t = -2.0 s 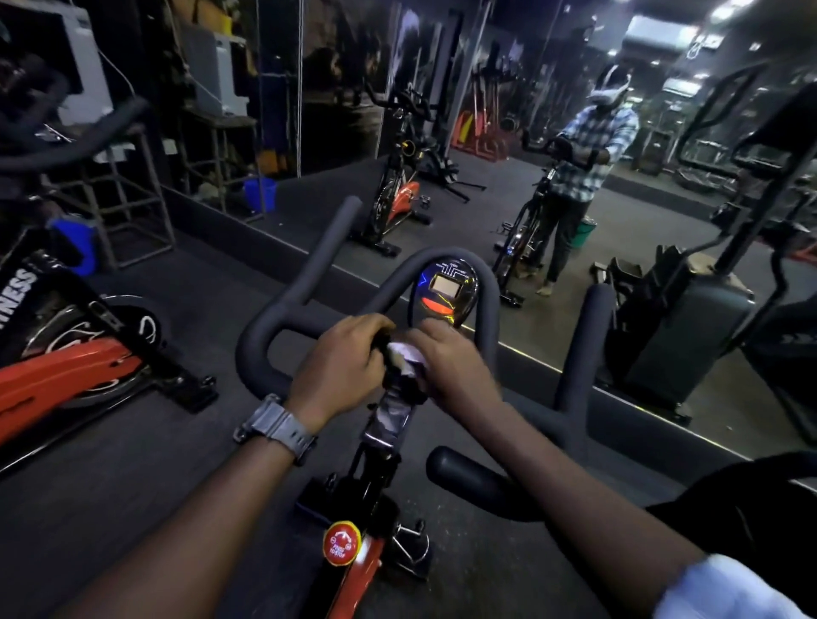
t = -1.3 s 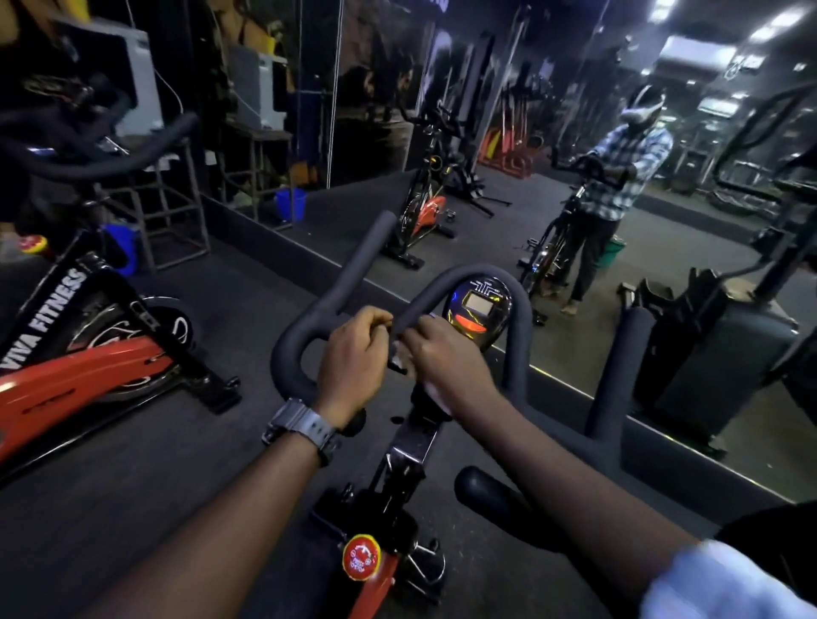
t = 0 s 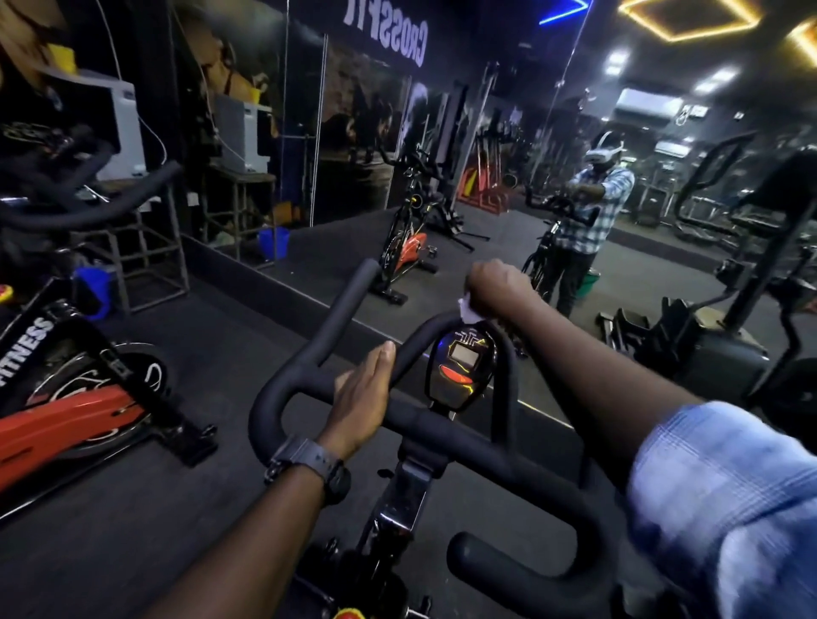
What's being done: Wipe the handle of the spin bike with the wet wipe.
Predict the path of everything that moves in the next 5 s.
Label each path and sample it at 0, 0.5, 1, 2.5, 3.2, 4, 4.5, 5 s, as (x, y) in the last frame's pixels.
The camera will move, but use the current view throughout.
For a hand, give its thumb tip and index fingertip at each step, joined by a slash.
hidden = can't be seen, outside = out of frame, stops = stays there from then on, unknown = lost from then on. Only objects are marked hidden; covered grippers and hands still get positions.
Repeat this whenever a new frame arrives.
white wet wipe: (470, 310) hidden hidden (497, 393) (502, 365) (439, 313) (429, 330) (420, 348)
left hand: (382, 349)/(393, 340) (368, 329)/(380, 332) (340, 323)/(346, 323) (365, 333)/(384, 344) (368, 332)/(386, 344) (416, 282)/(423, 293) (335, 298)/(382, 307) (353, 308)/(385, 313)
right hand: (473, 295)/(476, 284) (456, 308)/(459, 299) (427, 302)/(424, 297) (520, 413)/(503, 394) (516, 372)/(499, 363) (442, 305)/(438, 301) (374, 343)/(374, 329) (410, 341)/(425, 350)

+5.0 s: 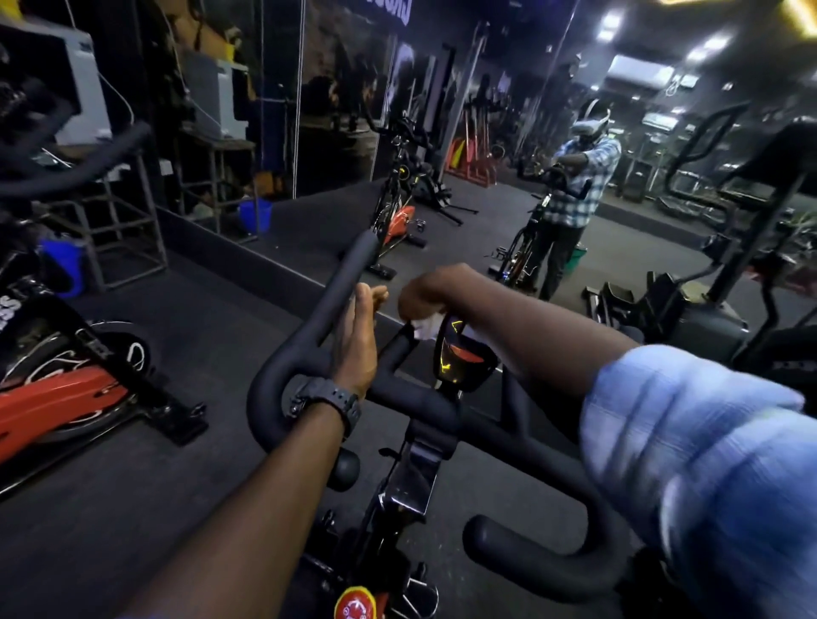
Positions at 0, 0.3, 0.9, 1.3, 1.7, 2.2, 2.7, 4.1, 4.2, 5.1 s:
white wet wipe: (426, 325) (417, 329) (494, 300) (527, 357) (518, 379) (548, 468) (444, 366) (498, 327) (490, 338) (498, 349)
left hand: (359, 284)/(390, 289) (350, 269)/(387, 277) (405, 256)/(438, 278) (441, 252)/(465, 280) (456, 261)/(469, 285) (448, 270)/(478, 293) (440, 296)/(461, 304) (439, 302)/(454, 303) (448, 305)/(454, 301) (430, 300)/(466, 309)
right hand: (416, 318)/(432, 328) (401, 303)/(417, 308) (487, 296)/(482, 301) (507, 359)/(502, 371) (528, 346)/(494, 380) (541, 425)/(536, 432) (446, 402)/(445, 394) (490, 289)/(486, 319) (481, 279)/(459, 313) (515, 288)/(478, 305)

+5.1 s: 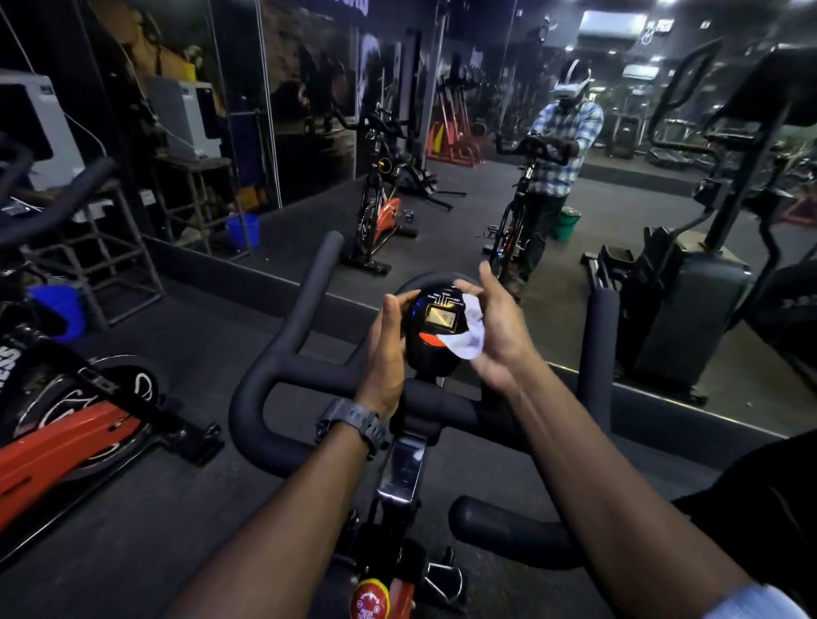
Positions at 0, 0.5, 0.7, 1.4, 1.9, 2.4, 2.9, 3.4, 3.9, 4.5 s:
white wet wipe: (467, 331) (379, 317) (324, 356) (306, 384) (297, 378) (288, 372) (253, 366) (235, 371) (246, 474) (332, 470)
left hand: (388, 292)/(429, 296) (300, 272)/(348, 293) (289, 307)/(325, 318) (227, 308)/(283, 314) (217, 311)/(274, 316) (205, 313)/(267, 320) (169, 338)/(234, 345) (165, 355)/(235, 361) (158, 375)/(229, 368) (168, 374)/(249, 372)
right hand: (475, 267)/(441, 289) (403, 362)/(382, 349) (339, 394)/(313, 373) (286, 368)/(282, 350) (290, 363)/(275, 352) (308, 377)/(295, 382) (270, 363)/(266, 362) (263, 378)/(245, 383) (283, 460)/(258, 486) (328, 474)/(305, 469)

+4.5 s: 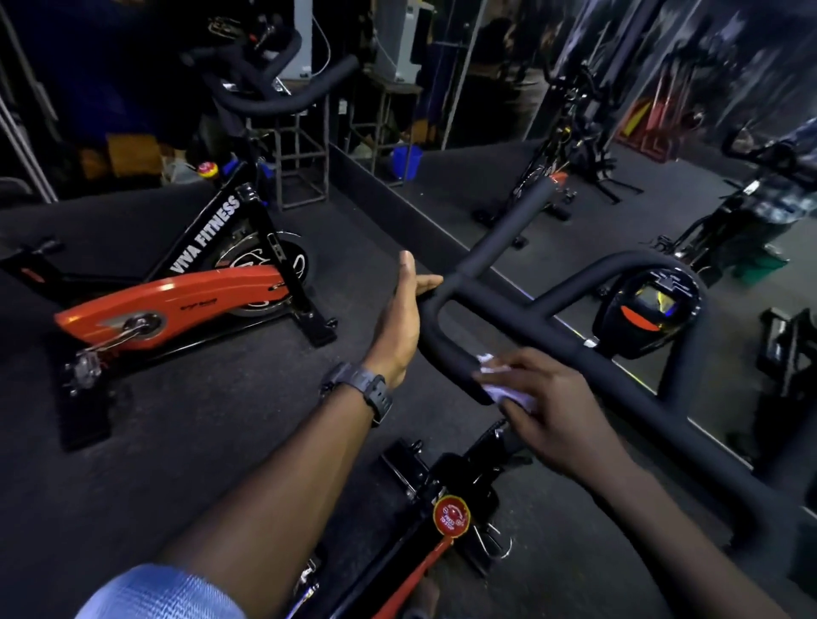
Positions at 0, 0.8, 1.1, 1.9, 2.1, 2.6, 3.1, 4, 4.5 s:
white wet wipe: (506, 388) (477, 377) (439, 304) (500, 216) (492, 220) (475, 231) (524, 182) (507, 250) (514, 230)
left hand: (400, 252)/(447, 278) (417, 256)/(457, 275) (417, 257)/(444, 278) (458, 180)/(475, 210) (455, 197)/(459, 208) (465, 201)/(474, 219) (500, 185)/(499, 209) (495, 182)/(506, 204) (493, 179)/(507, 207)
right hand: (504, 389)/(478, 377) (481, 360)/(463, 359) (438, 305)/(428, 311) (518, 215)/(517, 213) (457, 282)/(453, 270) (489, 234)/(477, 227) (534, 188)/(524, 180) (501, 244)/(491, 242) (515, 233)/(517, 227)

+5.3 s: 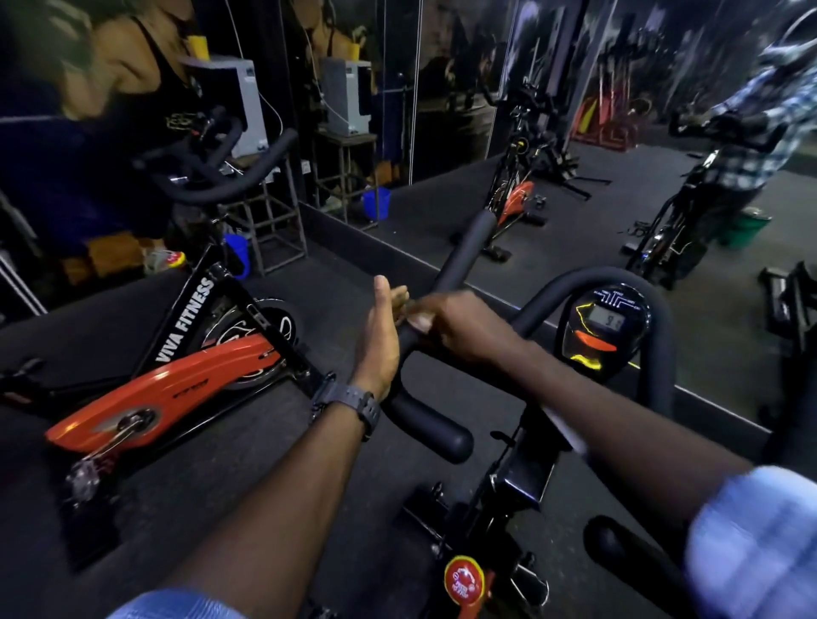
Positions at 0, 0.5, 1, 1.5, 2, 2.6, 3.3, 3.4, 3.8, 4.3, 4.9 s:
white wet wipe: (441, 332) (421, 384) (542, 488) (519, 501) outside outside hidden hidden hidden hidden outside
left hand: (380, 277)/(414, 287) (395, 322)/(431, 334) (535, 423)/(523, 411) (519, 444)/(532, 429) unknown
right hand: (432, 327)/(411, 319) (422, 385)/(407, 377) (547, 473)/(534, 470) (536, 481)/(504, 471) outside outside unknown

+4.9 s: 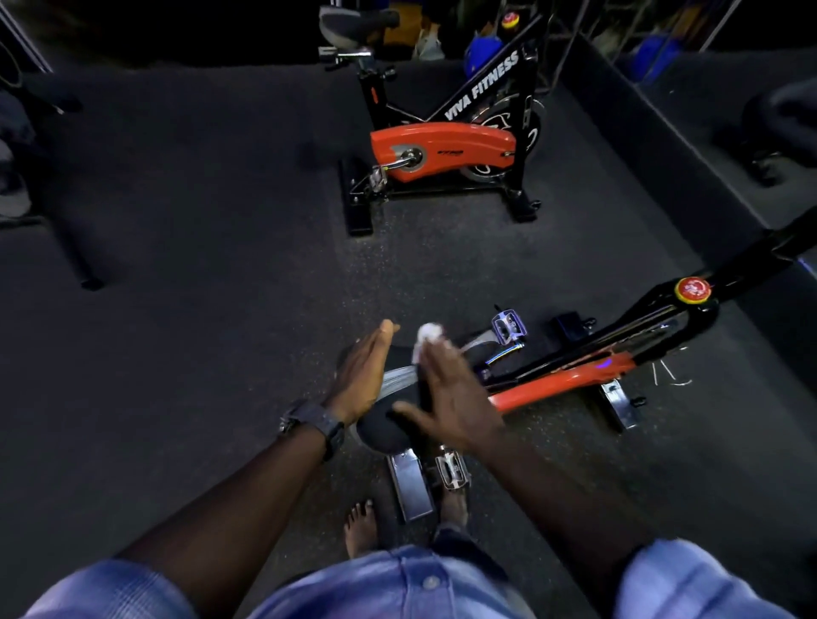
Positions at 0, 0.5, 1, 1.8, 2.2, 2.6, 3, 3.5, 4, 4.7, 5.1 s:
white wet wipe: (428, 338) (409, 399) (411, 408) (354, 429) (336, 412) (364, 413) (391, 413) (425, 414) (472, 345) (347, 334) (445, 325)
left hand: (385, 324)/(403, 324) (399, 321)/(422, 339) (389, 320)/(417, 346) (331, 313)/(381, 339) (304, 348)/(346, 353) (272, 374)/(324, 374) (273, 389)/(336, 384) (349, 389)/(379, 379) (378, 387)/(356, 385) (297, 337)/(335, 357) (332, 312)/(360, 353)
right hand: (394, 401)/(425, 347) (421, 424)/(409, 406) (425, 423)/(414, 410) (368, 440)/(356, 423) (347, 439)/(349, 426) (346, 425)/(334, 428) (369, 458)/(366, 453) (445, 423)/(442, 422) (487, 365)/(473, 354) (342, 376)/(340, 362) (440, 362)/(441, 341)

